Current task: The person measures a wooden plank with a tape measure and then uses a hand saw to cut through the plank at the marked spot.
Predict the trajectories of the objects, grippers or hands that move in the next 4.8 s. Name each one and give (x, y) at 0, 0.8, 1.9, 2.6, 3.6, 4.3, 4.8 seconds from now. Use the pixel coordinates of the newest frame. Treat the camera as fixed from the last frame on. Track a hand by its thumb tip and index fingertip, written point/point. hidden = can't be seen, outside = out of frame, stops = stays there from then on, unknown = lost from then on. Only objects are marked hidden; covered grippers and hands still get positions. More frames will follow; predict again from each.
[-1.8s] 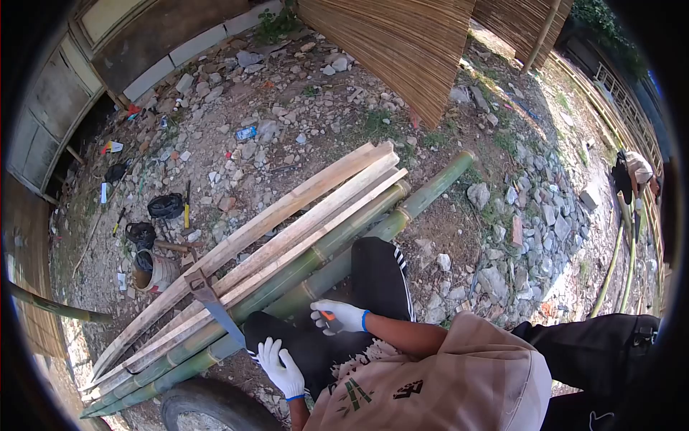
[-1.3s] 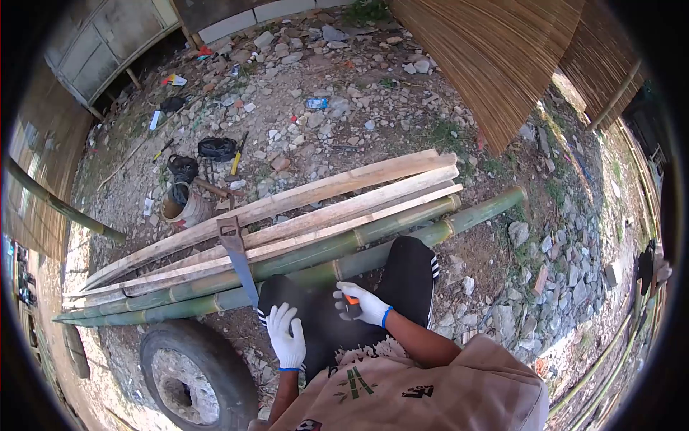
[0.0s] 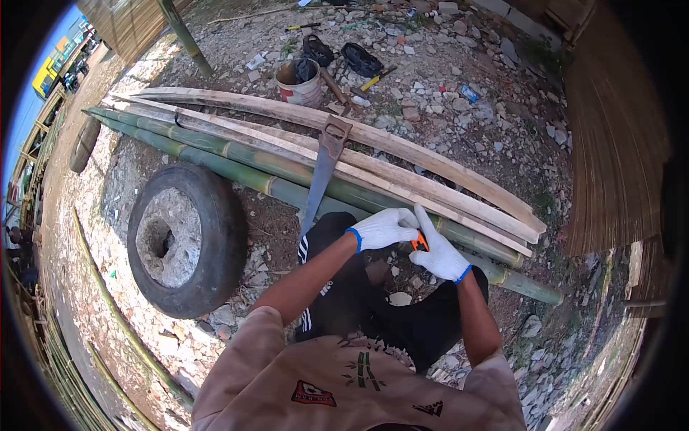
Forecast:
orange and black tape measure: (419, 242) (433, 241) (417, 196) (532, 197) (403, 190) (406, 190) (348, 142)
hand saw with wooden handle: (324, 167) (324, 167) (324, 167) (324, 167) (322, 176) (360, 282) (363, 287)
left hand: (416, 234)/(414, 230) (298, 133)/(294, 129) (423, 158)/(426, 166) (520, 142)/(526, 151) (407, 66)/(427, 95) (443, 164)/(438, 176) (370, 108)/(371, 116)
right hand: (413, 255)/(422, 202) (430, 250)/(431, 232) (425, 175)/(413, 174) (410, 186)/(413, 177) (368, 166)/(367, 157) (400, 300)/(404, 291) (383, 201)/(394, 186)

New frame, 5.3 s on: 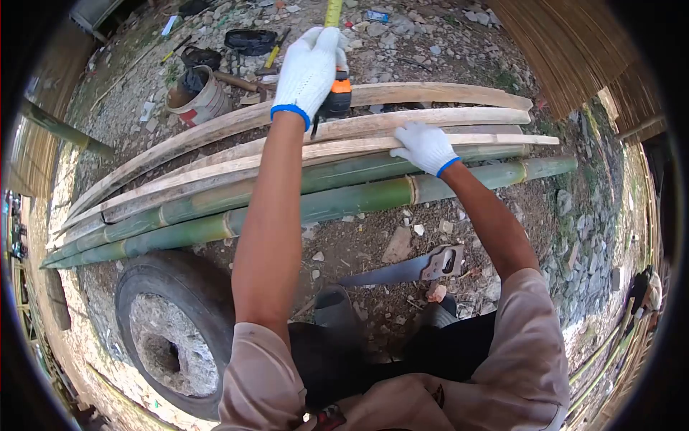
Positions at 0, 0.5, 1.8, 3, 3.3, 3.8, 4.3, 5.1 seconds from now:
orange and black tape measure: (337, 95) (441, 94) (423, 125) hidden hidden hidden hidden (416, 164)
hand saw with wooden handle: (401, 273) (401, 273) (401, 273) (422, 269) (427, 269) (505, 282) (505, 254) (500, 254)
long tan wooden plank: (323, 150) (279, 167) (298, 175) (436, 159) (436, 159) (466, 154) (464, 153) (455, 145)
left hand: (339, 33)/(343, 45) (427, 24)/(437, 43) (431, 42)/(435, 66) (435, 127)/(419, 129) (464, 142)/(447, 127) (453, 149)/(440, 131) (448, 148)/(439, 133) (453, 163)/(432, 134)
right hand: (396, 153)/(404, 140) (456, 135)/(460, 122) (436, 142)/(449, 128) (447, 280)/(450, 267) (452, 275)/(450, 265) (497, 291)/(501, 290) (489, 294)/(498, 291) (481, 294)/(491, 288)

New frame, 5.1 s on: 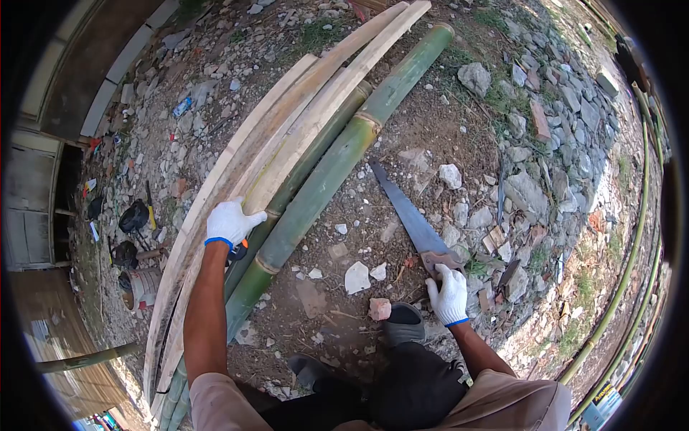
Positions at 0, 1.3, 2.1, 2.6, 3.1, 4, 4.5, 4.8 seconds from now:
orange and black tape measure: (238, 251) (203, 218) (192, 260) (214, 313) (198, 321) (182, 282) (186, 362) (197, 360)
hand saw with wooden handle: (418, 228) (401, 257) stops
long tan wooden plank: (262, 192) (226, 242) stops
grey weathered wooden plank: hidden (243, 219) (209, 320) (207, 318) (191, 291) (242, 182) stops
pale narrow wooden plank: hidden hidden (162, 348) (162, 348) (162, 348) (189, 276) (162, 334) (168, 338)
left hand: (266, 216)/(240, 203) (227, 182)/(206, 176) (157, 219)/(164, 225) (193, 276)/(192, 278) (201, 285)/(184, 283) (163, 248)/(161, 253) (134, 308)/(146, 301) (152, 310)/(173, 304)
right hand: (431, 281)/(438, 267) (253, 206)/(252, 193) (286, 218)/(265, 212) (295, 185)/(264, 188) (257, 146)/(249, 126) (244, 226)/(240, 206) (229, 249)/(232, 217) (240, 237)/(236, 212)

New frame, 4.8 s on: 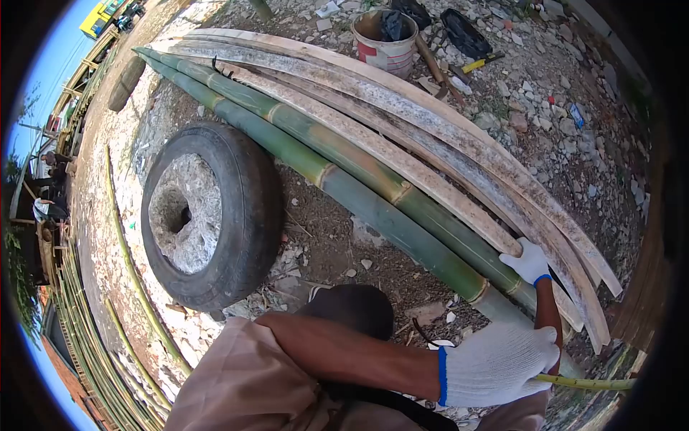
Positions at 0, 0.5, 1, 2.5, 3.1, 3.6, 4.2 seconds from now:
orange and black tape measure: (472, 382) (474, 395) hidden (441, 383) (450, 378) (433, 359) (461, 361)
pale narrow wooden plank: (371, 144) (378, 128) (402, 174) (513, 277) (536, 315) stops
left hand: (546, 360)/(536, 361) (544, 375)/(534, 361) (524, 413)/(517, 396) (496, 363)/(484, 352) (494, 376)/(470, 372) (448, 337)/(438, 334) (499, 374)/(480, 370)
right hand: (502, 260)/(516, 243) (568, 260)/(554, 282) (520, 291)/(532, 271) (562, 348)/(572, 343) (507, 372)/(498, 364) (547, 427)/(546, 422) (548, 382)/(551, 368)

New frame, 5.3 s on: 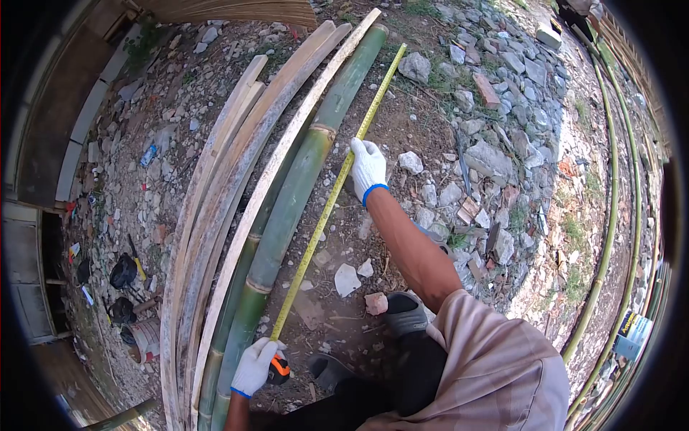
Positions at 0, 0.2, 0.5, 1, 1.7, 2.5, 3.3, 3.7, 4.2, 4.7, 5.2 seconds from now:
orange and black tape measure: (277, 370) (270, 361) (270, 340) (260, 335) hidden hidden hidden (200, 393) (213, 403) stops
hand saw with wooden handle: (433, 239) (433, 239) (433, 239) (433, 239) (392, 218) (394, 225) (392, 226) (395, 222) (435, 174) (160, 239) (213, 282)
left hand: (274, 344)/(284, 348) (263, 333)/(269, 333) (258, 312)/(264, 313) (249, 308)/(257, 305) (203, 309)/(210, 315) (193, 334)/(202, 338) (191, 362)/(199, 370) (187, 376)/(194, 383) (199, 390)/(204, 397) (198, 385)/(202, 387) (196, 384)/(203, 390)
right hand: (353, 138)/(351, 141) (345, 98)/(343, 103) (337, 75)/(334, 79) (327, 77)/(326, 81) (415, 239)/(414, 232) (418, 267)/(422, 250) (420, 267)/(426, 248) (424, 276)/(427, 265) (466, 248)/(463, 249) (191, 259)/(204, 258) (246, 312)/(253, 303)

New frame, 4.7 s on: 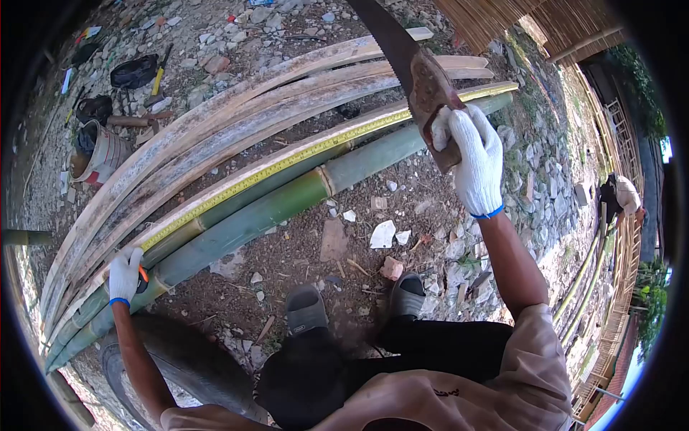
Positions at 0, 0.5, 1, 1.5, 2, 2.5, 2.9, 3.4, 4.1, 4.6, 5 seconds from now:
orange and black tape measure: (141, 279) (139, 278) (139, 277) (140, 278) (139, 278) (140, 277) (141, 278) (143, 279) (144, 279) (144, 280) (151, 289)
hand saw with wooden handle: (407, 65) (319, 143) (302, 153) (306, 151) (309, 151) (307, 149) (313, 140) (383, 113) (403, 121) (405, 122) (409, 123)
left hand: (137, 250)/(136, 256) (138, 247)/(138, 260) (138, 248)/(136, 261) (136, 247)/(135, 259) (136, 247)/(136, 259) (137, 247)/(136, 259) (136, 247)/(134, 259) (138, 250)/(136, 253) (139, 252)/(137, 254) (138, 250)/(135, 250) (142, 265)/(140, 271)
right hand: (450, 115)/(441, 123) (336, 197)/(343, 194) (317, 201)/(326, 199) (311, 208)/(321, 200) (312, 207)/(323, 200) (311, 209)/(321, 202) (336, 190)/(340, 189) (411, 148)/(415, 148) (415, 167)/(416, 168) stops

